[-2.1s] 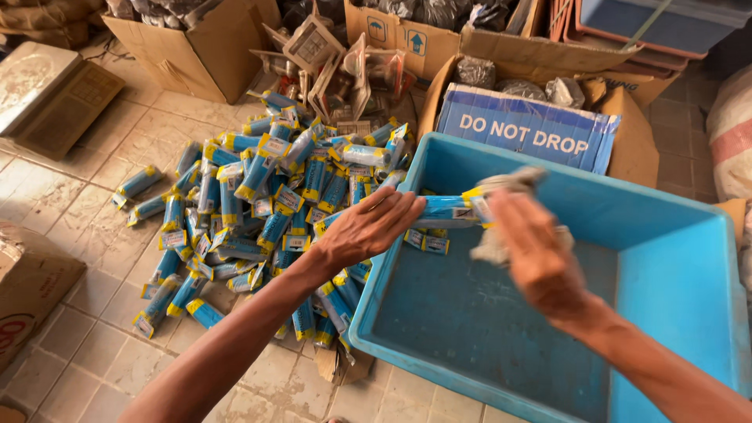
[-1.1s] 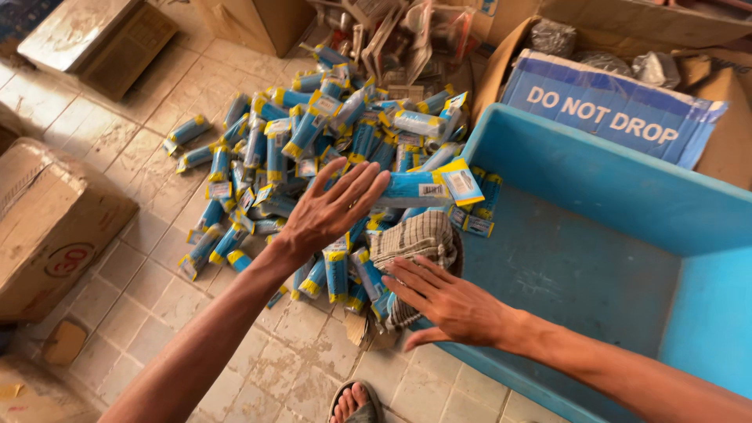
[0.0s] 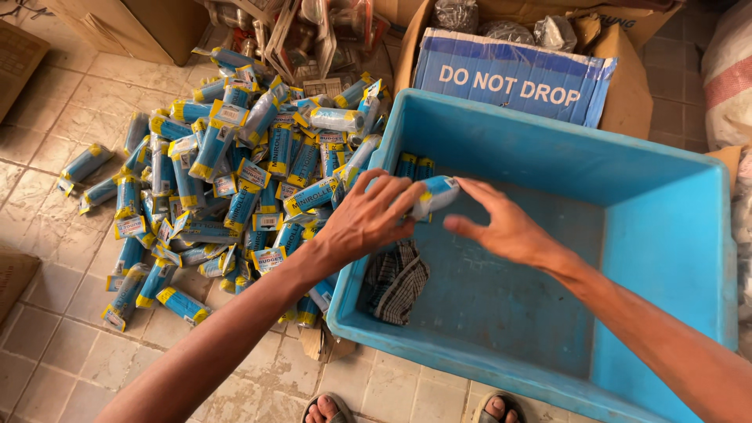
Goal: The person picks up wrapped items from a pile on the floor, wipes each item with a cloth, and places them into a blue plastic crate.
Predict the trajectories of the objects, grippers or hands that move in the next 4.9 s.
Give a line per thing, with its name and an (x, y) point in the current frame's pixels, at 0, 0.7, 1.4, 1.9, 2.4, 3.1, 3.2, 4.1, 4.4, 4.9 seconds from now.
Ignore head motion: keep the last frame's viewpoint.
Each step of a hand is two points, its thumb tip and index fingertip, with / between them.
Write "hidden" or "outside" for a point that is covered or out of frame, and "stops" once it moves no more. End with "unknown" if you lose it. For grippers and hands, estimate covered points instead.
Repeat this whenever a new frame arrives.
grey checked cloth: (396, 282) (396, 282) (396, 282) (396, 282) (396, 282) (385, 302) (387, 297) (459, 223) (429, 238) (487, 204)
wrapped blue mini roller: (432, 195) (449, 209) (423, 187) stops
wrapped blue mini roller: (315, 195) (315, 195) (315, 195) (316, 199) (276, 174) (395, 259) (397, 251) (399, 198) (392, 197) (383, 181)
left hand: (414, 211)/(428, 183) (417, 239)/(437, 207) (378, 196)/(394, 171) (298, 208)/(303, 186) (254, 178)/(262, 155) (352, 246)/(372, 221) (359, 238)/(379, 216) (353, 191)/(373, 176) (348, 192)/(369, 178) (325, 172)/(349, 157)
right hand: (444, 225)/(453, 181) (446, 213)/(458, 211) (421, 174)/(430, 160) (334, 192)/(330, 188) (282, 187)/(277, 164) (390, 293)/(370, 290) (398, 295)/(384, 287) (495, 203)/(476, 175) (445, 217)/(432, 193) (522, 174)/(501, 147)

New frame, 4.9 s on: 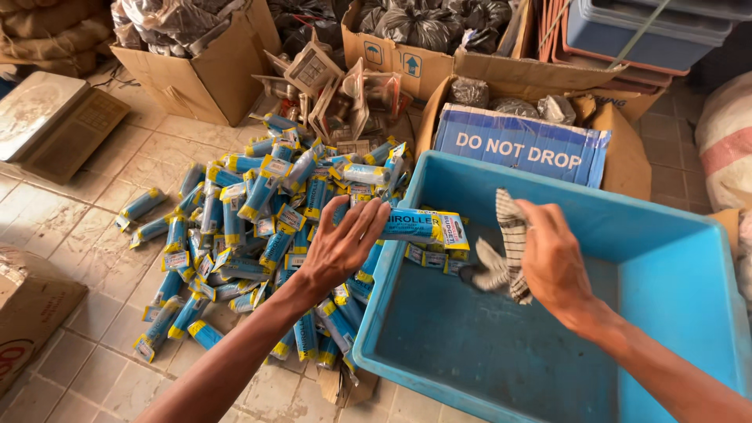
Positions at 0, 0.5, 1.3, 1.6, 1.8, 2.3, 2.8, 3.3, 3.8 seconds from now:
grey checked cloth: (505, 253) (478, 289) (460, 270) (480, 239) (469, 239) (478, 256) (475, 267) (476, 245) (485, 268)
wrapped blue mini roller: (417, 226) (440, 237) (450, 244) (436, 240) (435, 241) (432, 244) (440, 243) (397, 231) (358, 221)
left hand: (368, 217)/(389, 205) (405, 238)/(435, 216) (416, 265)/(433, 241) (397, 239)/(414, 227) (410, 253)/(424, 243) (401, 251)/(425, 238) (397, 240)/(417, 228) (403, 248)/(422, 239) (318, 231)/(326, 213)
right hand: (536, 226)/(517, 203) (454, 262)/(465, 221) (447, 282)/(430, 236) (486, 242)/(479, 210) (436, 263)/(418, 243) (466, 270)/(444, 251) (504, 229)/(488, 205) (434, 272)/(405, 259) (504, 250)/(487, 228)

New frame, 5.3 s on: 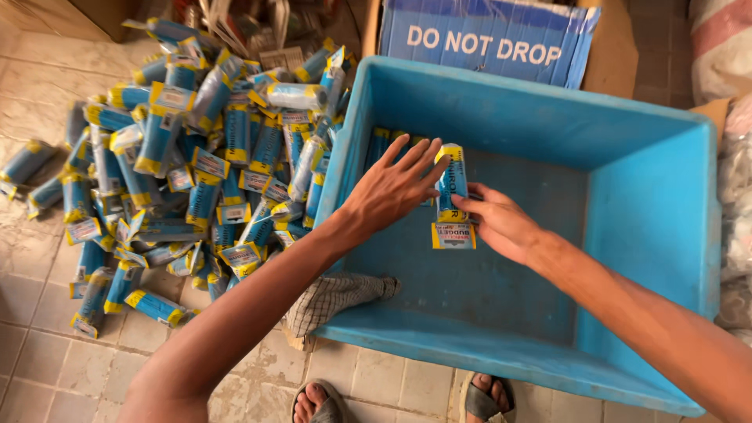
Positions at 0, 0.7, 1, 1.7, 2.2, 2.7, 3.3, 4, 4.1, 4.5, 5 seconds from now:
grey checked cloth: (335, 300) (335, 300) (335, 300) (335, 300) (335, 300) (314, 277) (423, 233) (408, 224) (417, 219) (394, 211) (418, 197)
wrapped blue mini roller: (451, 194) (439, 171) (426, 159) stops
wrapped blue mini roller: (237, 132) (237, 132) (237, 132) (245, 119) (265, 118) (279, 196) (309, 198) (356, 203) (364, 203) (361, 198) (358, 192)
left hand: (439, 188)/(449, 158) (408, 219)/(428, 185) (378, 197)/(398, 172) (263, 152)/(230, 127) (244, 152)/(238, 125) (254, 214)/(238, 183) (322, 221)/(346, 188) (335, 223)/(354, 198) (326, 206)/(345, 190) (333, 191)/(347, 171) (314, 189)/(330, 169)
right hand: (451, 201)/(447, 186) (433, 179)/(454, 165) (413, 180)/(419, 158) (244, 126)/(269, 114) (272, 122)/(283, 132) (300, 304)/(305, 264) (389, 261)/(392, 194) (385, 223)/(353, 196) (437, 214)/(404, 184) (402, 227)/(351, 200) (437, 200)/(413, 170)

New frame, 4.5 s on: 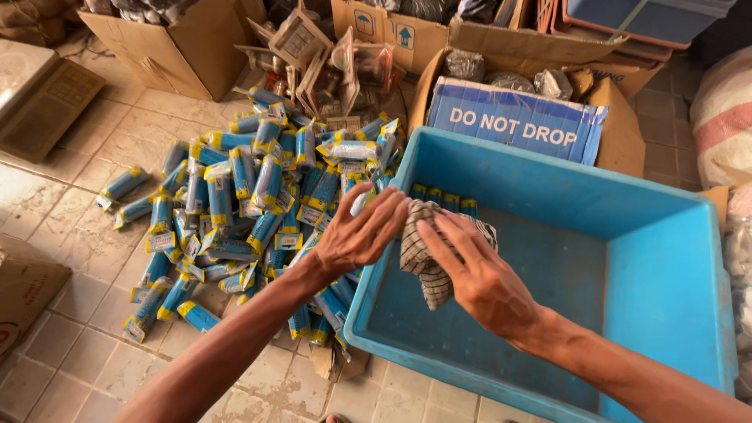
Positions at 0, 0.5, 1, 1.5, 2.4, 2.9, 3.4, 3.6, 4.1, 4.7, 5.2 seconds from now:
grey checked cloth: (435, 249) (456, 241) (448, 233) (465, 279) (472, 218) (464, 218) (492, 243) (447, 230) (460, 259) (462, 240) (454, 261)
wrapped blue mini roller: (423, 223) (422, 217) (415, 197) (429, 229) (425, 222) (438, 215) (420, 212) (412, 219) (428, 226) (421, 220) (361, 203)
left hand: (399, 217)/(413, 202) (388, 212)/(401, 199) (379, 189)/(390, 178) (398, 222)/(425, 215) (393, 213)/(405, 205) (396, 214)/(419, 203) (382, 211)/(393, 198) (396, 221)/(404, 205) (404, 229)/(424, 214) (390, 218)/(404, 214) (310, 203)/(328, 191)
right hand: (451, 252)/(416, 223) (480, 234)/(463, 208) (480, 223)/(477, 201) (457, 257)/(453, 253) (499, 235)/(471, 198) (432, 256)/(403, 238) (503, 232)/(477, 215) (469, 253)/(429, 224) (461, 265)/(442, 227) (461, 252)/(429, 234) (466, 267)/(438, 240)

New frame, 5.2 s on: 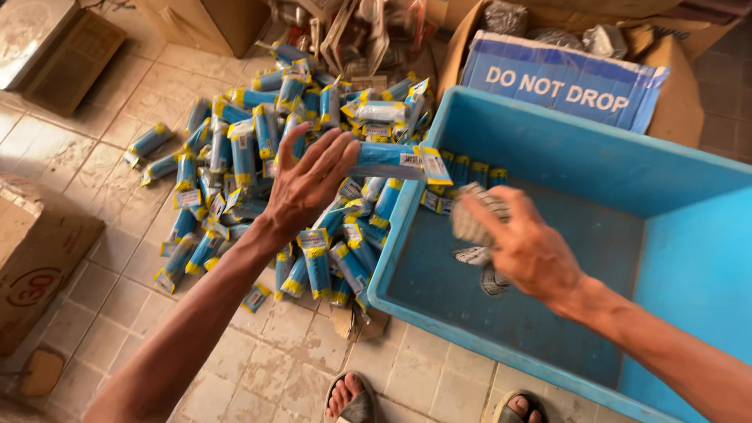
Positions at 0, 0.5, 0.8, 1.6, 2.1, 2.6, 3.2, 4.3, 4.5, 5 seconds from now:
grey checked cloth: (482, 229) (363, 259) (380, 271) (380, 271) (380, 271) (380, 271) (380, 271) (380, 271) (380, 271) (424, 253)
wrapped blue mini roller: (394, 161) (397, 181) (462, 194) (512, 212) (522, 202) (515, 190) stops
wrapped blue mini roller: hidden hidden hidden hidden hidden hidden hidden (408, 211) (352, 205) (412, 185)
left hand: (341, 158)/(360, 146) (347, 181)/(362, 165) (436, 189)/(455, 176) (488, 242)/(501, 223) (495, 239)/(506, 221) (341, 183)/(350, 158) (348, 167)/(349, 142) (359, 197)/(384, 184) (308, 198)/(321, 182) (368, 184)/(379, 164)
right hand: (498, 234)/(471, 204) (386, 292)/(372, 268) (469, 217)/(464, 175) (505, 215)/(517, 213) (516, 203)/(536, 210) (392, 185)/(386, 158) (371, 171)/(370, 154) (428, 236)/(419, 190) (398, 274)/(392, 227) (458, 246)/(453, 215)

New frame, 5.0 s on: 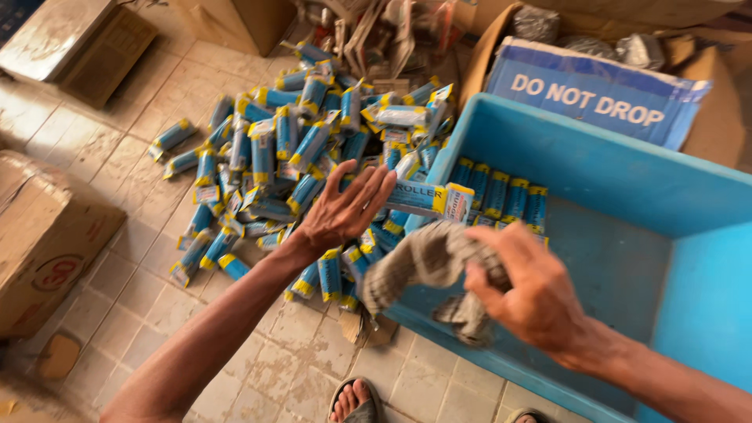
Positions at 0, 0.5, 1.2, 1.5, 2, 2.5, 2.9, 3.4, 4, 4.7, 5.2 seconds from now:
grey checked cloth: (435, 270) (494, 250) (511, 250) (494, 242) (527, 272) (517, 210) (501, 223) (569, 241) (502, 233) (522, 236) (514, 262)
wrapped blue mini roller: (425, 199) (471, 200) (474, 195) (473, 197) (488, 226) (470, 206) (464, 203) (501, 196) (467, 205) (470, 201) (390, 176)
left hand: (379, 195)/(392, 176) (429, 197)/(452, 186) (433, 188)/(456, 177) (434, 195)/(458, 183) (448, 216)/(482, 212) (434, 197)/(455, 187) (414, 194)/(446, 185) (432, 195)/(458, 184) (444, 208)/(465, 187) (421, 183)/(441, 175) (333, 163)/(359, 151)
right hand: (472, 266)/(467, 233) (521, 221)/(515, 194) (513, 209)/(509, 187) (491, 213)/(489, 185) (495, 242)/(486, 209) (501, 204)/(523, 162) (509, 212)/(516, 172) (475, 224)/(448, 204) (489, 232)/(483, 190) (533, 216)/(510, 184) (506, 221)/(490, 199)

